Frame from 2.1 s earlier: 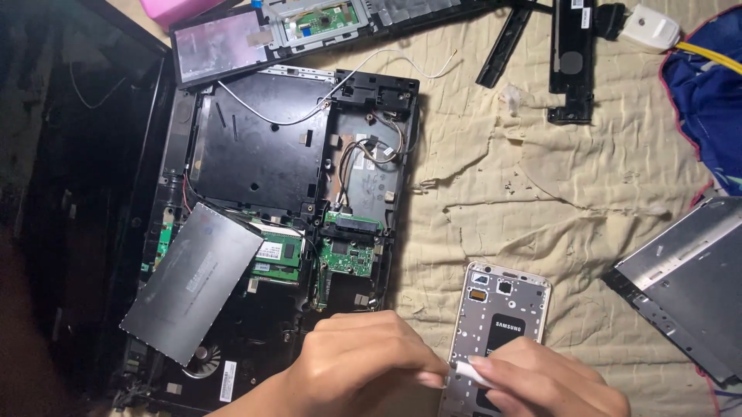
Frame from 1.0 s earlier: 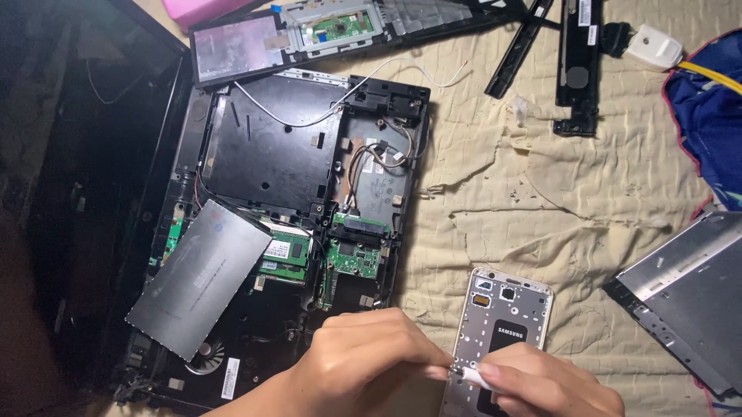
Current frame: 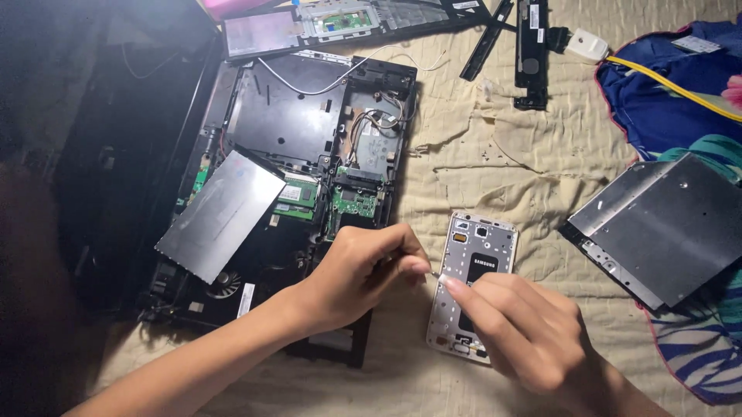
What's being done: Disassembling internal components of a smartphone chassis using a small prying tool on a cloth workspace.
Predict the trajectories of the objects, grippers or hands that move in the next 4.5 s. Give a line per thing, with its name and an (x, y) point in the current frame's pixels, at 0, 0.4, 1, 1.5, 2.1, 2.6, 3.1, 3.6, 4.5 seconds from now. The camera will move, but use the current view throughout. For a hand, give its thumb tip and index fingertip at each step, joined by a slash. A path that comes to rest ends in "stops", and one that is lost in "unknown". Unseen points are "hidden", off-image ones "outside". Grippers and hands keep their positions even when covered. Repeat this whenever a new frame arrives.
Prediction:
small white-handled screwdriver: (445, 279) (443, 275) (443, 272) (445, 276) (512, 296) (504, 307) (498, 312) (492, 316) (492, 312)
left hand: (426, 270)/(418, 268) (424, 268)/(415, 268) (422, 272)/(415, 273) (425, 276)/(420, 273) (436, 336)/(456, 289) (433, 334)/(451, 295) (432, 334)/(451, 291) (435, 335)/(451, 292) (436, 336)/(447, 296)
right hand: (467, 302)/(454, 283) (463, 302)/(451, 274) (461, 300)/(450, 270) (461, 299)/(451, 270) (520, 307)/(521, 299) (514, 314)/(528, 323) (505, 325)/(521, 333) (502, 330)/(503, 314) (494, 328)/(511, 310)

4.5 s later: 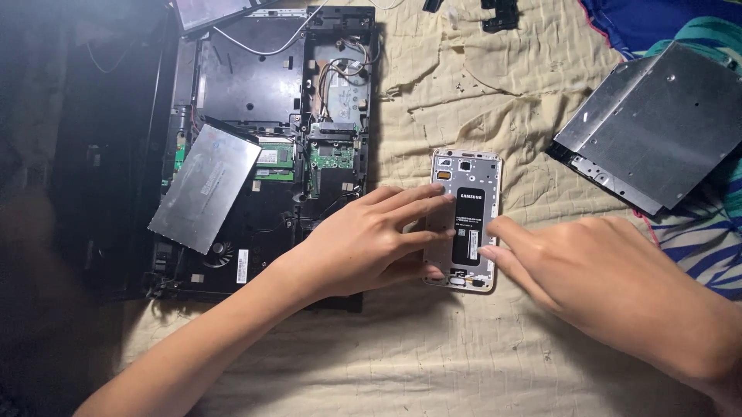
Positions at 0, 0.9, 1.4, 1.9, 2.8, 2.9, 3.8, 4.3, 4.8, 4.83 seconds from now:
small white-handled screwdriver: (494, 243) (500, 248) (505, 253) (509, 265) (502, 261) (507, 263) (503, 261) (505, 263) hidden hidden
left hand: (438, 273)/(446, 234) (439, 275)/(442, 234) (443, 267)/(444, 233) (395, 198)/(376, 234) (432, 263)/(451, 234) (431, 263)/(453, 229) (440, 271)/(444, 210) (440, 265)/(443, 208) stops
right hand: (497, 258)/(514, 239) (505, 264)/(515, 242) (515, 267)/(524, 253) (517, 278)/(521, 255) (510, 276)/(515, 254) (520, 279)/(509, 252) (509, 275)/(501, 262) (510, 276)/(505, 265) (512, 283)/(510, 276) (511, 282)/(509, 277)

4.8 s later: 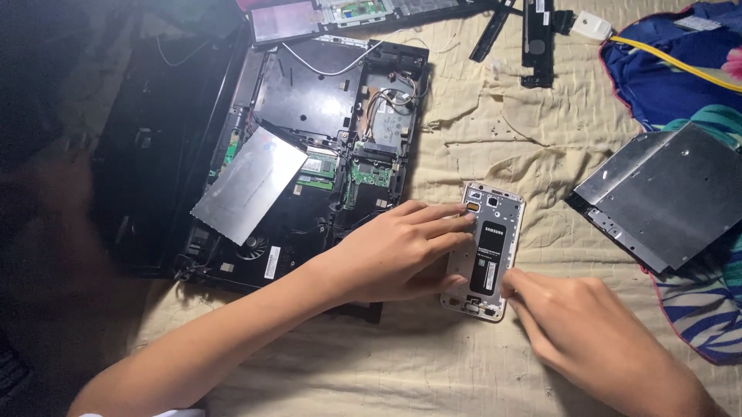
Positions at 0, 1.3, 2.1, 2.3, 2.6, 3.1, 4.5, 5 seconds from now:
small white-handled screwdriver: hidden (560, 151) (541, 169) (532, 166) (525, 167) (528, 160) (498, 229) (523, 234)
left hand: (460, 283)/(465, 235) (463, 278)/(466, 234) (443, 257)/(450, 226) (442, 256)/(448, 227) (437, 257)/(445, 228) (436, 259)/(446, 228) (453, 231)/(454, 221) (449, 237)/(456, 229)
right hand: (519, 309)/(517, 305) (543, 150)/(550, 137) (531, 164)/(532, 157) (520, 163)/(523, 151) (512, 162)/(516, 151) (527, 150)/(521, 154) (511, 207)/(483, 231) (524, 226)/(505, 236)

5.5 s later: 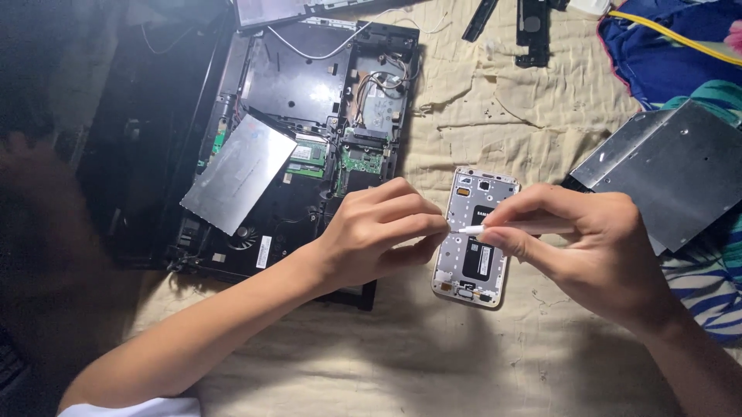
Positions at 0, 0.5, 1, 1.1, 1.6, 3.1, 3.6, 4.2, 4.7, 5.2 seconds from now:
small white-handled screwdriver: (510, 229) (504, 237) (508, 255) (510, 254) (511, 244) (509, 249) (514, 239) (497, 242) (473, 254) (476, 246)
left hand: (437, 234)/(445, 228) (412, 237)/(410, 240) (431, 240)/(426, 256) (437, 242)/(436, 254) (448, 264)/(454, 259) (452, 279)/(460, 274) (449, 265)/(457, 270) (446, 263)/(455, 270) (445, 260)/(452, 268) (446, 255)/(450, 258)
right hand: (494, 248)/(496, 232) (490, 255)/(493, 240) (493, 268)/(497, 251) (496, 267)/(500, 250) (508, 258)/(511, 244) (508, 263)/(507, 252) (505, 268)/(501, 255) (502, 264)/(492, 252) (491, 273)/(486, 259) (485, 258)/(480, 246)

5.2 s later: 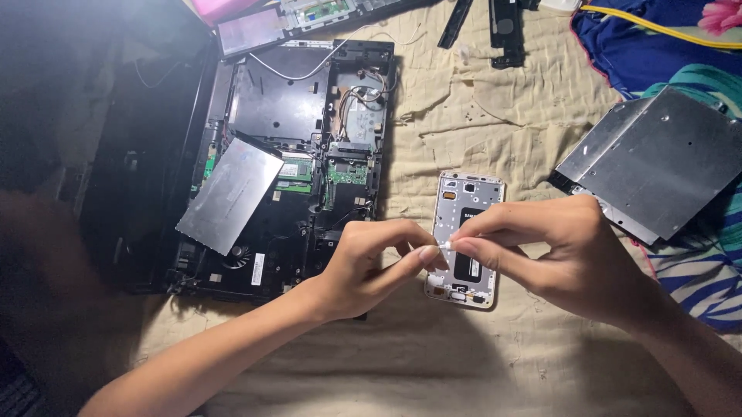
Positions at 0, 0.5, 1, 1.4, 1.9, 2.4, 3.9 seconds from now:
small white-handled screwdriver: (459, 246) (475, 251) (476, 242) (489, 227) (463, 257) hidden hidden
left hand: (432, 256)/(436, 259) (445, 298)/(438, 222) (398, 221)/(409, 189) (395, 223)/(409, 190) (431, 287)/(449, 214) (429, 303)/(445, 217) (431, 300)/(444, 210)
right hand: (468, 256)/(462, 246) (469, 259)/(470, 252) (476, 262)/(469, 249) (504, 246)/(489, 237) (478, 269)/(476, 258) (455, 278)/(442, 260) (441, 280)/(446, 267)

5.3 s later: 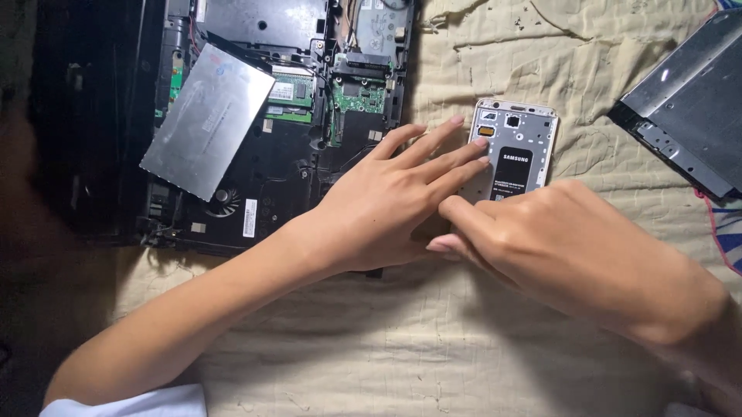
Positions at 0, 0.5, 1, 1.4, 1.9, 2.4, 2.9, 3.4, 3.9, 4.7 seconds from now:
right hand: (447, 255)/(482, 232) (459, 251)/(476, 228) (463, 246)/(476, 227) (481, 268)/(478, 247) (472, 263)/(469, 242) (462, 236)/(481, 236) (472, 263)/(474, 246) (458, 229)/(477, 227) (479, 262)/(476, 240) (479, 264)/(465, 232)

